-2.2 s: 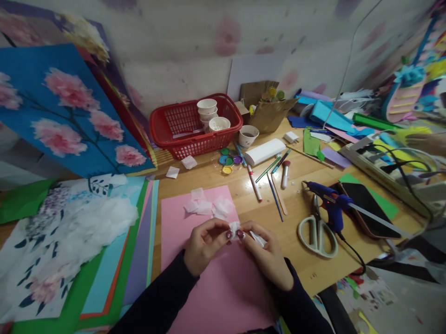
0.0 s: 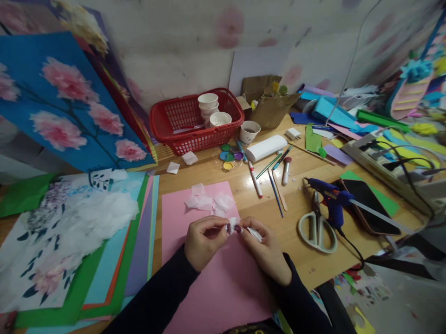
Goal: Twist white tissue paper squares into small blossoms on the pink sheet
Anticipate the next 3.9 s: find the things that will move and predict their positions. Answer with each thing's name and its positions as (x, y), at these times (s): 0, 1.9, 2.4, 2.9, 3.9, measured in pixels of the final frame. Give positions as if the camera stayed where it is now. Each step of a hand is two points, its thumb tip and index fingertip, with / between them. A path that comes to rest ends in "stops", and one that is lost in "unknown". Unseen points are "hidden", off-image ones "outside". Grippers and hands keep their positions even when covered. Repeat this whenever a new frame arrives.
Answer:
stack of white tissue squares: (233, 225) (243, 217) (232, 225) stops
left hand: (226, 227)/(232, 227) (195, 206)/(193, 206) (225, 225)/(217, 223) (223, 227)/(219, 221) (232, 229)/(232, 218)
right hand: (238, 227)/(237, 234) (253, 218)/(254, 223) (237, 227)/(235, 232) (234, 230)/(232, 236) (238, 225)/(235, 234)

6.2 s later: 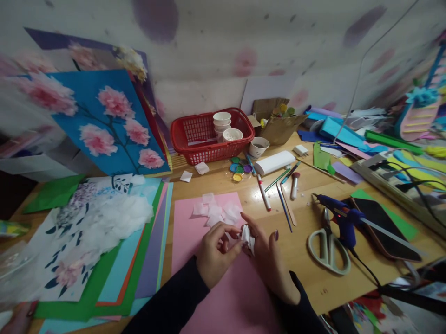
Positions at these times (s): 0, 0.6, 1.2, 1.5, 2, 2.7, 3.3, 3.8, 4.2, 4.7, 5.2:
stack of white tissue squares: (247, 238) (244, 243) (239, 238) (238, 238) (236, 238) (241, 239) stops
left hand: (241, 242)/(240, 236) (243, 239)/(238, 248) (234, 235)/(223, 230) (238, 238)/(232, 236) (237, 245)/(223, 244) (235, 242)/(239, 237) (231, 237)/(239, 235) (232, 238)/(240, 236) (234, 241)/(244, 238) (233, 241)/(239, 241) (233, 243)/(242, 241)

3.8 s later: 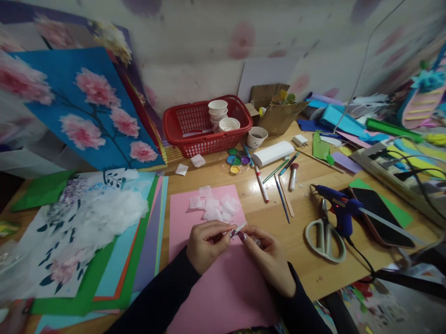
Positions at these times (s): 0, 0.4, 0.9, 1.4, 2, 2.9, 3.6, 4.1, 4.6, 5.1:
left hand: (229, 232)/(238, 230) (231, 234)/(242, 231) (230, 234)/(237, 234) (230, 236)/(239, 234) (230, 240)/(241, 237) (240, 238)/(241, 230) (212, 209)/(217, 212) (241, 241)/(246, 228) (234, 236)/(231, 237) (237, 240)/(237, 244)
right hand: (240, 234)/(233, 233) (241, 233)/(236, 234) (242, 233)/(236, 236) (246, 230)/(236, 234) (248, 231)/(242, 243) (239, 239)/(230, 237) (238, 240)/(235, 245) (244, 238)/(237, 236) (244, 238)/(237, 238) (243, 236)/(243, 243)

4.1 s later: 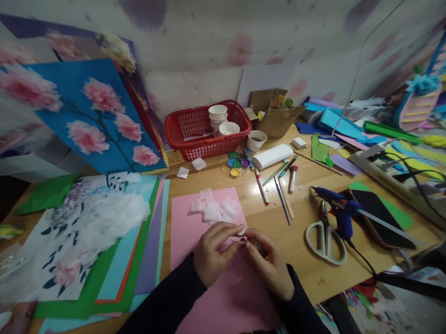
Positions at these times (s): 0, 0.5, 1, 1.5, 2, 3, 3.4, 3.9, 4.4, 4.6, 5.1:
left hand: (242, 242)/(246, 230) (235, 238)/(231, 239) (238, 242)/(238, 245) (239, 243)/(239, 245) (237, 244)/(235, 229) (216, 214)/(208, 209) (243, 241)/(246, 229) (235, 235)/(229, 239) (234, 237)/(224, 236) (236, 236)/(229, 228) (237, 235)/(236, 235)
right hand: (244, 240)/(238, 238) (244, 240)/(238, 240) (244, 237)/(244, 245) (246, 238)/(243, 244) (246, 237)/(244, 244) (250, 233)/(249, 241) (247, 235)/(246, 242) (247, 237)/(242, 243) (248, 235)/(241, 244) (245, 236)/(242, 246) (245, 236)/(241, 240)

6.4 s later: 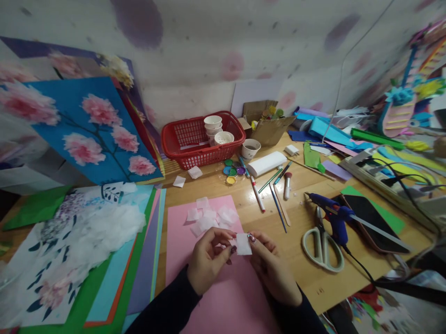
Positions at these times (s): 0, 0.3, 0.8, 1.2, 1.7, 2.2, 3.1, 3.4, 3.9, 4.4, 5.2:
stack of white tissue squares: (243, 244) (240, 246) (238, 241) (238, 237) (234, 235) (234, 235) (234, 235) (234, 235) hidden hidden hidden
left hand: (236, 248)/(232, 243) (237, 253)/(234, 236) (232, 239)/(233, 242) (243, 253)/(243, 242) (199, 246)/(205, 239) (200, 247)/(210, 246) (202, 253)/(199, 275) (204, 252)/(199, 274) (203, 251)/(198, 270) (151, 306)/(165, 300) unknown

